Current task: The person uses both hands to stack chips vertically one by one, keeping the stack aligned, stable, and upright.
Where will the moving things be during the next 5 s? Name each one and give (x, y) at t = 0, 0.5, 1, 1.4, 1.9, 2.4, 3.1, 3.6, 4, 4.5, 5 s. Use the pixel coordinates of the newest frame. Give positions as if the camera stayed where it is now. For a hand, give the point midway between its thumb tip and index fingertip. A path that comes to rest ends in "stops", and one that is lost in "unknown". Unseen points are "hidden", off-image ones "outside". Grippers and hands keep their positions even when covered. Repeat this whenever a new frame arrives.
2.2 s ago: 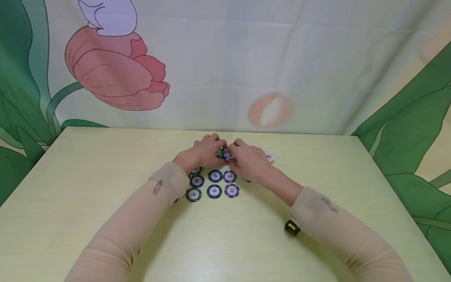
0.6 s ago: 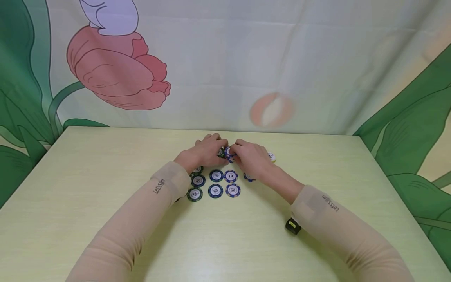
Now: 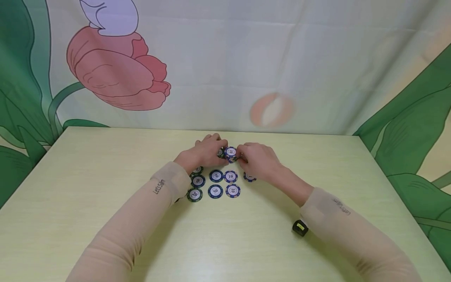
purple poker chip: (249, 176) (250, 175) (250, 175) (250, 175) (247, 172) (238, 166) (232, 158) (233, 156) (233, 154) stops
right hand: (233, 157) (241, 172) (242, 173) (243, 174) (240, 171) (232, 164) (227, 157) (227, 157) (231, 157) (230, 155) (229, 154)

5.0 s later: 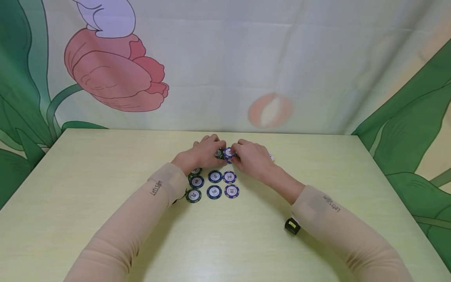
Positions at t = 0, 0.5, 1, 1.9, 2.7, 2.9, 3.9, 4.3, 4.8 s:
purple poker chip: (230, 177) (230, 177) (229, 178) (234, 174) (234, 174) (234, 174) (232, 155) stops
right hand: (228, 154) (228, 154) (227, 169) (230, 171) (231, 174) (232, 175) (230, 157) stops

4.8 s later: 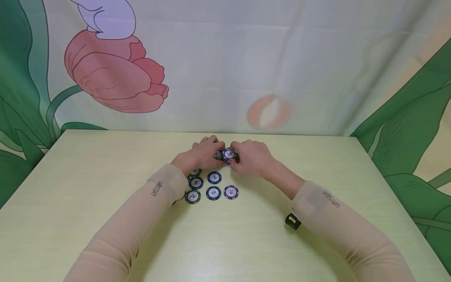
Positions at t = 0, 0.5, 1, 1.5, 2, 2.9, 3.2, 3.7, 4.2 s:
purple poker chip: (231, 192) (231, 192) (231, 192) (231, 192) (231, 192) (230, 191) (230, 192) (230, 192) (232, 180)
right hand: (227, 156) (227, 154) (227, 154) (228, 155) (225, 178) (228, 188) (228, 188) (230, 188) (230, 177)

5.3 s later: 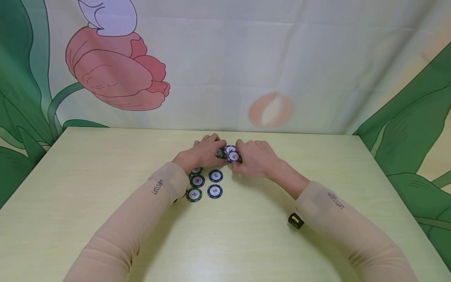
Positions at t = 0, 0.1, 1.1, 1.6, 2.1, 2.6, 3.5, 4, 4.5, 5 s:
left hand: (222, 153) (222, 153) (222, 153) (222, 153) (222, 153) (222, 153) (211, 152) (204, 153) (200, 154) (199, 154)
right hand: (232, 156) (232, 156) (231, 154) (229, 152) (234, 155) (235, 158) (228, 165) (225, 167) (219, 171) (213, 173)

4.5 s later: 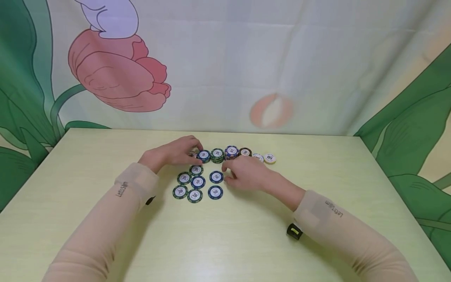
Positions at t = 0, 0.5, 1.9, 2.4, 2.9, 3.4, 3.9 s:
blue poker chip: (216, 177) (216, 177) (216, 175) (208, 166) (204, 160) stops
right hand: (219, 172) (214, 174) (215, 173) (209, 166) (205, 161) stops

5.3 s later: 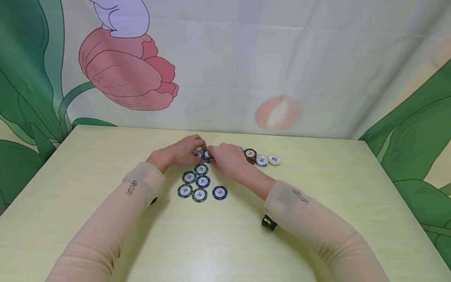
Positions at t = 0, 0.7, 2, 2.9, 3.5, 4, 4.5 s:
blue poker chip: (220, 192) (219, 193) (223, 179) (220, 178) (214, 164) (213, 160) (210, 157)
right hand: (209, 156) (218, 182) (219, 174) (219, 176) (213, 163) (212, 161) (210, 158)

